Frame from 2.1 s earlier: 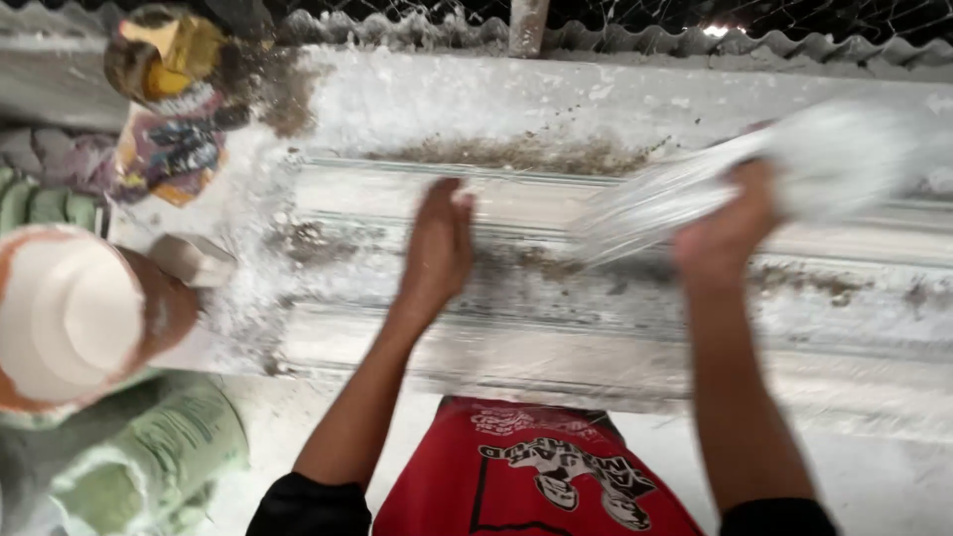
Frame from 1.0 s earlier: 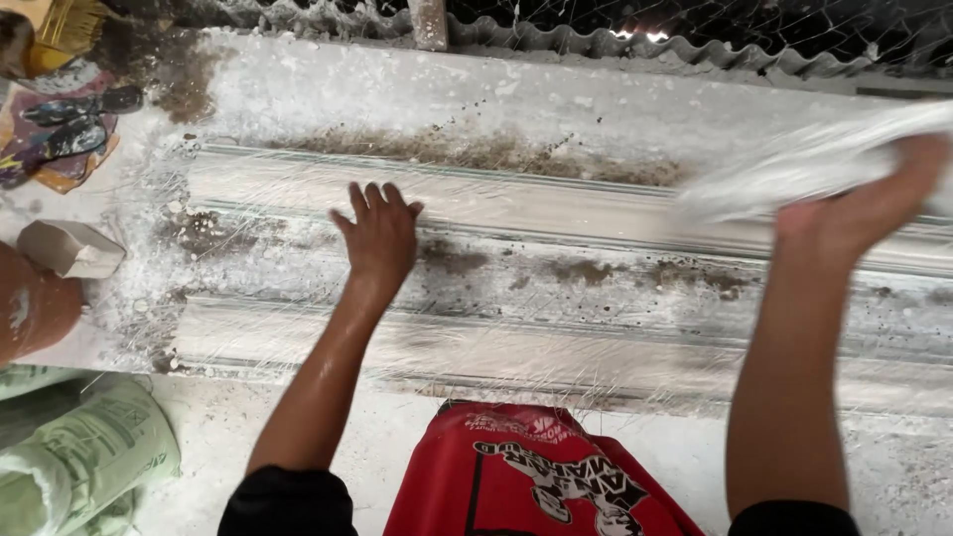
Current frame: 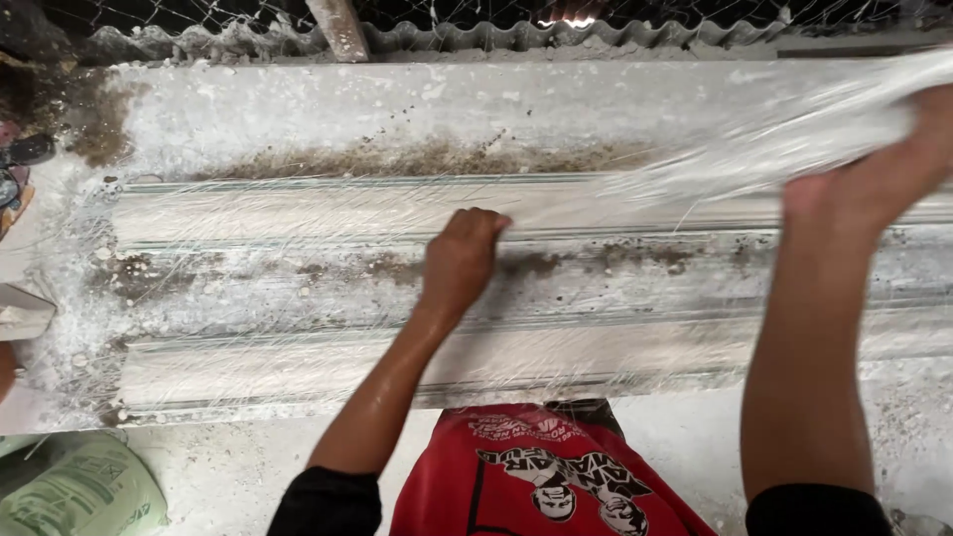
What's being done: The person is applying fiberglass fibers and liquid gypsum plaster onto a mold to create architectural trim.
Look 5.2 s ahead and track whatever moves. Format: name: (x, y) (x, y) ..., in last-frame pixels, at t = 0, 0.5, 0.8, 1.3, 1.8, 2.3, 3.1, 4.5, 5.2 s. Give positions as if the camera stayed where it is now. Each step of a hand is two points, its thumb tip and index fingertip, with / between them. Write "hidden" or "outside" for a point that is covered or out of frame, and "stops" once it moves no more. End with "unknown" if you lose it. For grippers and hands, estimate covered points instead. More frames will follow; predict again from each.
bundle of white fiberglass strands: (826, 134) (903, 116) outside outside outside outside outside outside outside
left hand: (494, 222)/(500, 223) (653, 229)/(656, 224) (572, 206)/(557, 206) (599, 213)/(581, 207) (675, 206)/(670, 208) (794, 227)/(804, 220) (799, 191)/(775, 188) outside outside
right hand: (926, 96)/(890, 75) (924, 100)/(903, 74) outside outside outside outside outside outside outside

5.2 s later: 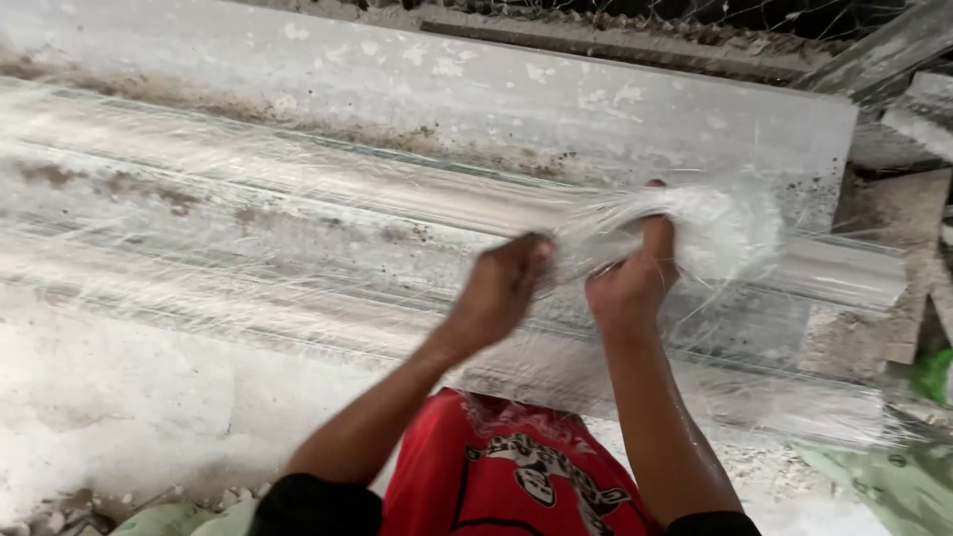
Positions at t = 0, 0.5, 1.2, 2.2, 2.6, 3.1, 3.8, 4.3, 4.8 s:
bundle of white fiberglass strands: (677, 228) (826, 235) (762, 250) outside outside outside outside outside outside
left hand: (531, 245)/(531, 234) (459, 197)/(453, 185) (578, 253)/(585, 235) (608, 227)/(594, 215) (763, 281)/(754, 284) (842, 303)/(847, 300) (900, 293)/(879, 294) outside/(943, 290) (817, 269)/(794, 272)
right hand: (645, 217)/(666, 192) (820, 223)/(795, 207) (739, 240)/(758, 232) outside outside outside outside outside outside

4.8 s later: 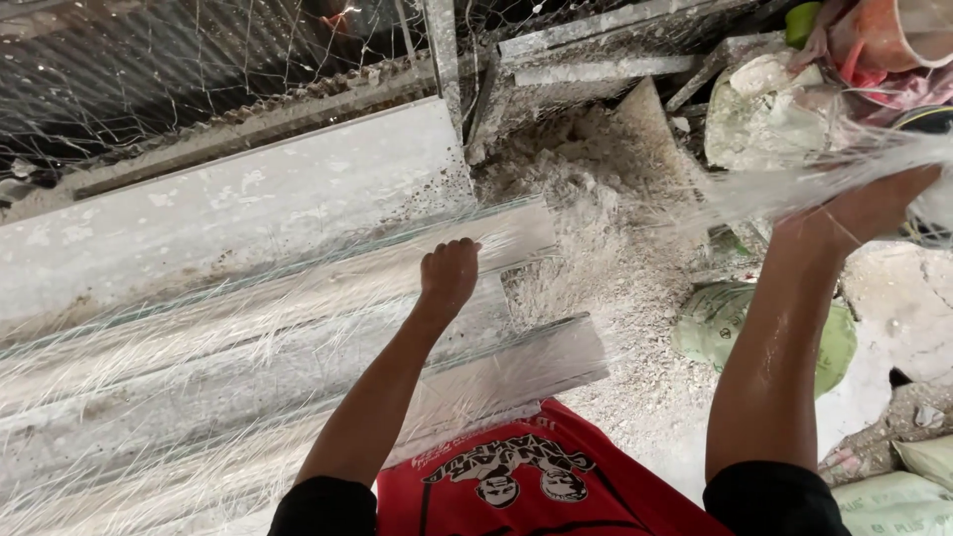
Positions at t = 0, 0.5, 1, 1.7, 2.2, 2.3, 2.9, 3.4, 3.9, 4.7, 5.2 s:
bundle of white fiberglass strands: (841, 176) (778, 180) (859, 131) (676, 175) (754, 162) (725, 157) (376, 263) (55, 291) (84, 314) outside outside
left hand: (481, 248)/(472, 257) (498, 233)/(481, 211) (500, 228)/(487, 235) (533, 250)/(540, 242) (314, 286)/(307, 299) (275, 295)/(269, 307) (64, 371)/(27, 356) outside outside outside outside
right hand: (923, 152)/(878, 116) (786, 174)/(747, 148) (950, 99)/(906, 43) (688, 171)/(660, 158) (766, 163)/(727, 131) (747, 171)/(706, 142) (371, 250)/(355, 233) (15, 250)/outside (52, 279)/(50, 258) outside outside

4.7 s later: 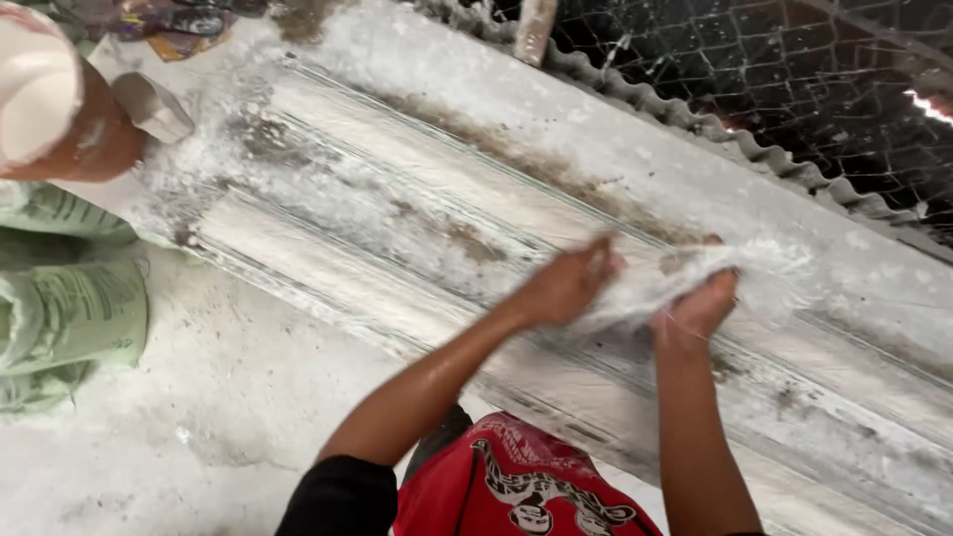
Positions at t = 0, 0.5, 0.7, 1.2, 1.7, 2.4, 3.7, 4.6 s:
bundle of white fiberglass strands: (707, 275) (843, 224) (780, 205) (231, 85) outside outside hidden hidden
left hand: (601, 264)/(597, 249) (406, 132)/(405, 132) (360, 125)/(362, 96) (15, 244)/(46, 223) outside outside outside (187, 276)/(167, 245)
right hand: (745, 261)/(721, 244) (922, 251)/(891, 213) (808, 212)/(769, 188) (205, 43)/(204, 55) outside outside outside (332, 285)/(335, 275)

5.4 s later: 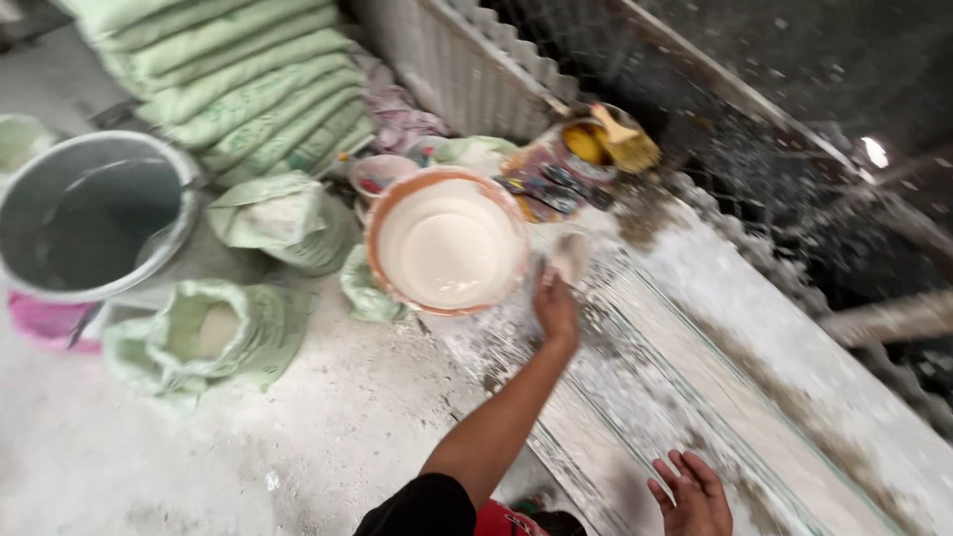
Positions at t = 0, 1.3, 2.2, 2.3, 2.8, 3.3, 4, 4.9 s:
white plastic scoop: (569, 258) (466, 260) (622, 256) (647, 267) (636, 279) (666, 303) outside outside
left hand: (555, 275)/(549, 267) (450, 249)/(446, 259) (583, 246)/(587, 241) (610, 256)/(612, 252) (617, 270)/(610, 257) (644, 300)/(645, 275) (879, 532)/(884, 502) outside
right hand: (686, 482)/(687, 459) (624, 408)/(618, 393) (713, 485)/(708, 466) (733, 514)/(729, 495) outside outside outside outside

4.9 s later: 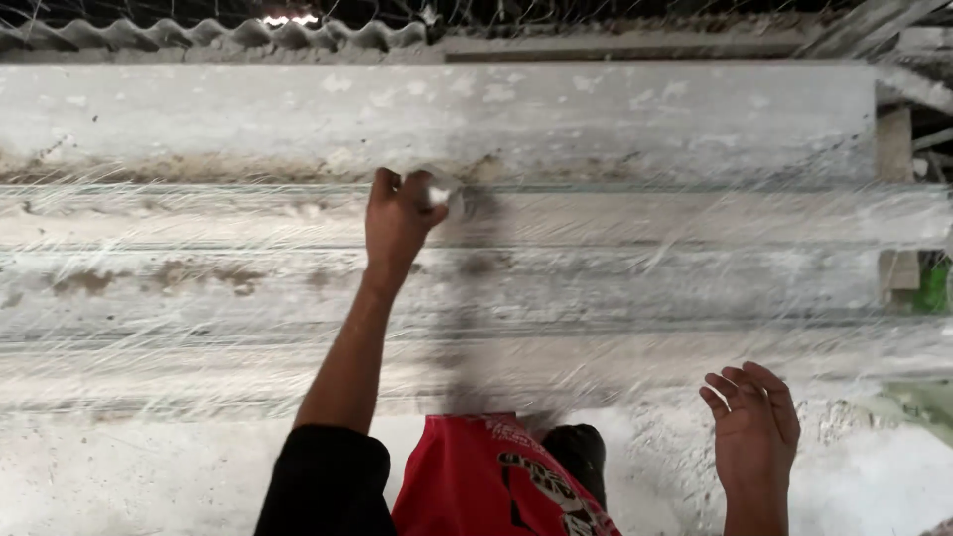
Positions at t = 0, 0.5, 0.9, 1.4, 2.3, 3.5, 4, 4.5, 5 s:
white plastic scoop: (441, 197) (698, 189) (854, 176) outside (597, 407) outside outside outside outside
left hand: (439, 210)/(425, 179) (698, 214)/(698, 183) (845, 215)/(862, 181) outside (612, 433)/(573, 423) outside outside outside outside
right hand: (746, 386)/(746, 367) outside outside outside (811, 251)/(800, 238) (181, 399)/(172, 396) outside outside outside

